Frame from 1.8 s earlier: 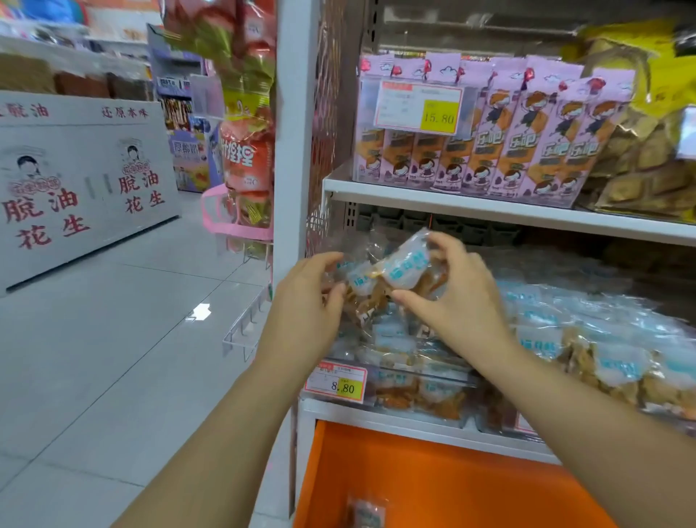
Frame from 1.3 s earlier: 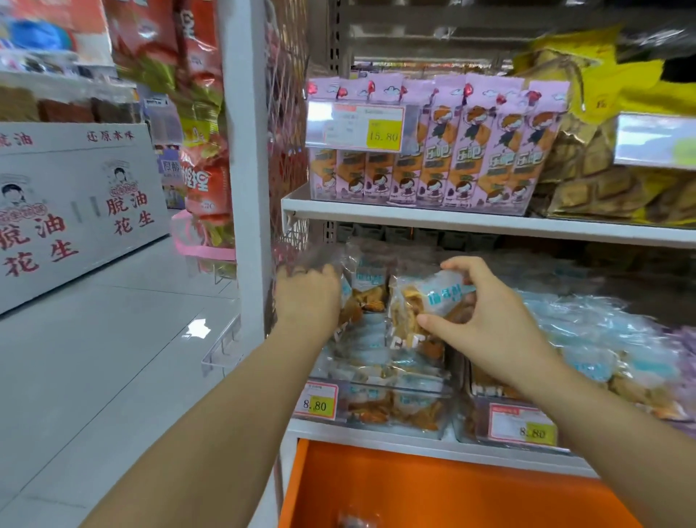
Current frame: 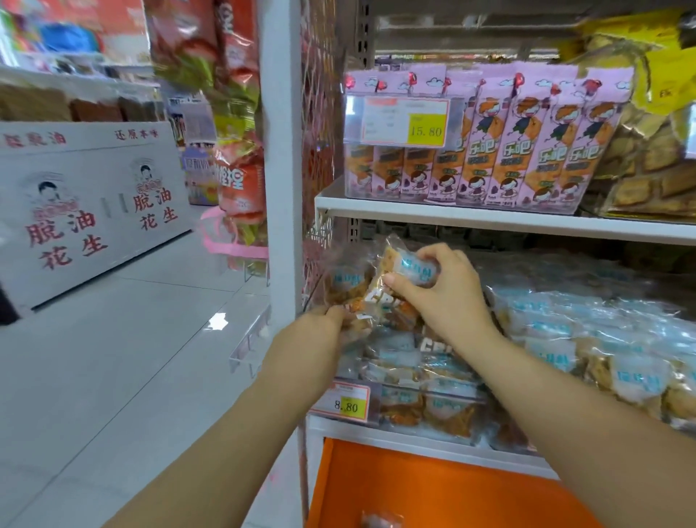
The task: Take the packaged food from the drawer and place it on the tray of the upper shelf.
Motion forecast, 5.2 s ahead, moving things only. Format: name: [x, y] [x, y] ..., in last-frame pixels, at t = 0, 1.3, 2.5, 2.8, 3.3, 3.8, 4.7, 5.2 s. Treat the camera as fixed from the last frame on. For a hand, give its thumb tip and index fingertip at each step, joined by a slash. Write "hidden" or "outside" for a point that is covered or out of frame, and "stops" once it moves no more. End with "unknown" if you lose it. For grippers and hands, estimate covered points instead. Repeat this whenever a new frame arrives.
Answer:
clear snack packet with teal label: [400, 278] [352, 318] [396, 310] [392, 310] [400, 313] stops
clear snack packet with teal label: [381, 521] [381, 521] [381, 521] [381, 521] [381, 521] [381, 521] outside outside
left hand: [344, 330]/[347, 305] [322, 334]/[341, 311] [352, 347]/[363, 317] [381, 330]/[381, 305] [400, 320]/[399, 283] [395, 327]/[407, 286] outside outside/[381, 527]
right hand: [386, 274]/[411, 254] [357, 294]/[340, 321] [398, 307]/[401, 284] [392, 305]/[392, 290] [430, 341]/[436, 290] [432, 338]/[440, 288] outside outside

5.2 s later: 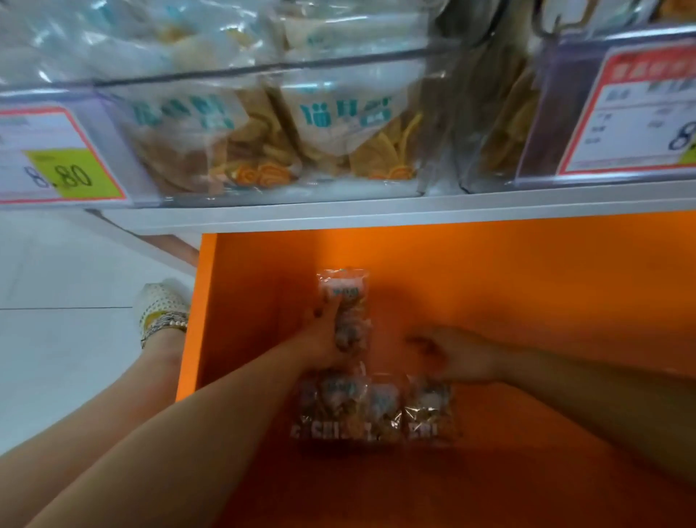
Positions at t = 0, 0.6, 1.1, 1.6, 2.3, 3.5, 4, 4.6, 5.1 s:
clear snack packet with teal label: [344, 296] [361, 292] [368, 274] [392, 250] hidden hidden hidden outside outside
clear snack packet with teal label: [350, 340] [366, 340] [362, 331] [254, 478] hidden hidden hidden hidden hidden
pair of clear snack packets: [419, 409] [426, 412] [451, 371] [567, 415] outside outside outside stops
left hand: [356, 360]/[337, 289] [360, 342]/[361, 309] [361, 334]/[366, 305] [257, 396]/[321, 337] unknown
right hand: [418, 373]/[402, 333] [401, 373]/[398, 368] [451, 335]/[447, 338] [561, 351]/[586, 379] unknown

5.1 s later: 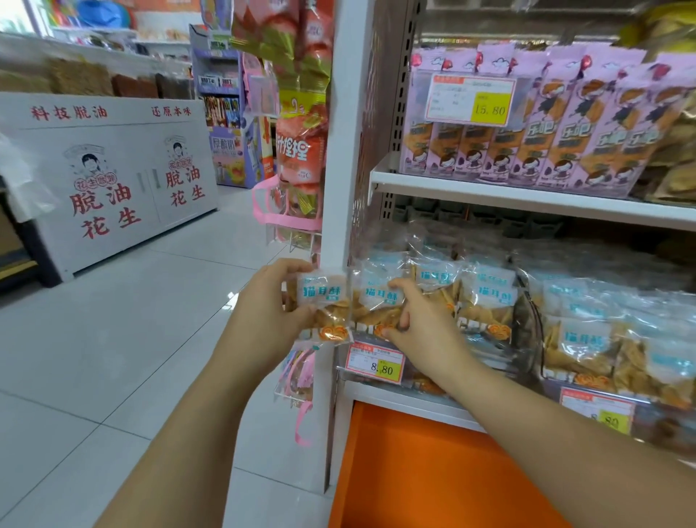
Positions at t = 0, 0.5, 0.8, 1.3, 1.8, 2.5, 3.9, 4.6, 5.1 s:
clear snack packet with teal label: [323, 305] [424, 347] [463, 297] [431, 291] stops
left hand: [316, 306]/[313, 267] [423, 333]/[406, 293] [406, 307]/[411, 277] [374, 326]/[393, 287] [370, 359]/[394, 317] [481, 499]/[494, 495] outside outside outside
right hand: [379, 328]/[383, 276] [416, 384]/[420, 307] [456, 320]/[465, 264] [432, 316]/[434, 267] [442, 320]/[438, 284] outside/[572, 527] outside outside outside

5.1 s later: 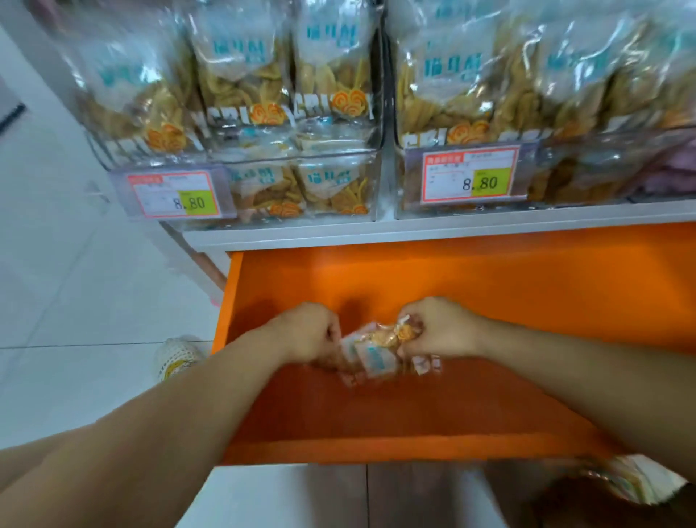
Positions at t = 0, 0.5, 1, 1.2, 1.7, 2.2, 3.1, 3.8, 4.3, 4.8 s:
clear snack packet with teal label: [389, 348] [379, 309] outside [143, 54] [136, 42] outside outside [189, 64] stops
clear snack packet with teal label: [348, 361] [294, 274] [58, 169] [106, 215] [71, 225] [110, 217] outside outside outside outside
clear snack packet with teal label: [324, 359] [125, 420] outside outside outside outside outside outside outside outside
left hand: [338, 350]/[339, 347] [299, 238]/[286, 236] [37, 118]/[30, 134] [96, 167]/[102, 182] [90, 153]/[79, 166] [132, 149]/[114, 160] outside [144, 101]/[127, 24] [97, 79]/outside [52, 34]/outside
right hand: [397, 353]/[399, 336] [387, 275]/[394, 226] outside [220, 26]/[183, 5] [206, 91]/[200, 34] outside outside [220, 110]/outside [243, 122]/[215, 13] [201, 80]/outside

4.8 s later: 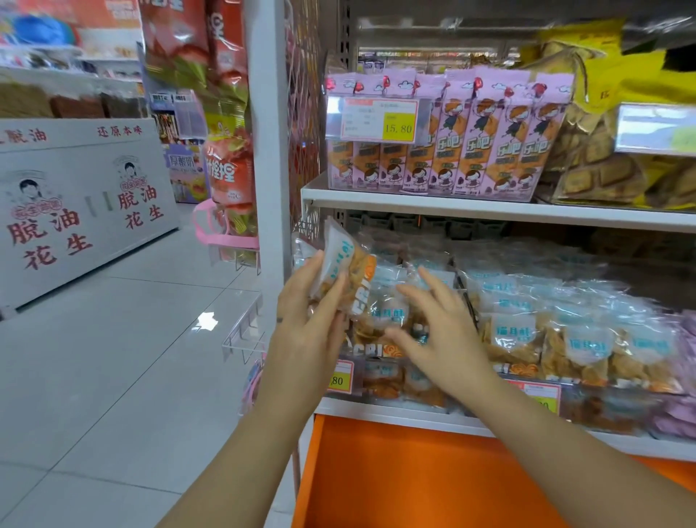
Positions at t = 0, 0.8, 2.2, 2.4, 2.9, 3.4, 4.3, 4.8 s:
clear snack packet with teal label: [347, 270] [392, 321] [492, 370] [488, 332] [435, 324] [434, 330] stops
clear snack packet with teal label: [309, 267] [321, 305] stops
left hand: [340, 308]/[342, 266] [377, 314]/[351, 273] [486, 386]/[466, 316] [455, 347]/[451, 284] [342, 372]/[368, 342] [333, 373]/[374, 313] [343, 373]/[378, 317] [412, 355]/[432, 324]
right hand: [383, 325]/[391, 278] [386, 357]/[400, 319] [474, 407]/[486, 319] [478, 353]/[487, 302] [433, 334]/[442, 289] [434, 349]/[424, 292] [413, 340]/[412, 283] [504, 362]/[490, 326]

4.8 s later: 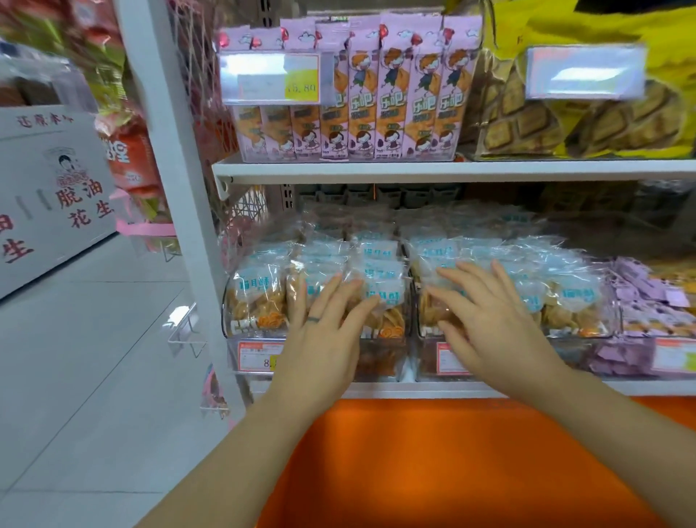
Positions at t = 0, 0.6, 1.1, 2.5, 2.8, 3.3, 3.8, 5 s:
left hand: [352, 329]/[370, 296] [395, 315]/[392, 280] [368, 309]/[367, 270] [323, 310]/[314, 274] [320, 314]/[314, 280] [311, 314]/[318, 269] [310, 302]/[313, 268] [308, 306]/[308, 278]
right hand: [441, 325]/[429, 292] [440, 313]/[433, 278] [420, 301]/[416, 264] [314, 266]/[317, 274] [315, 254]/[314, 257] [325, 306]/[336, 264] [316, 235]/[317, 230] [307, 230]/[318, 241]

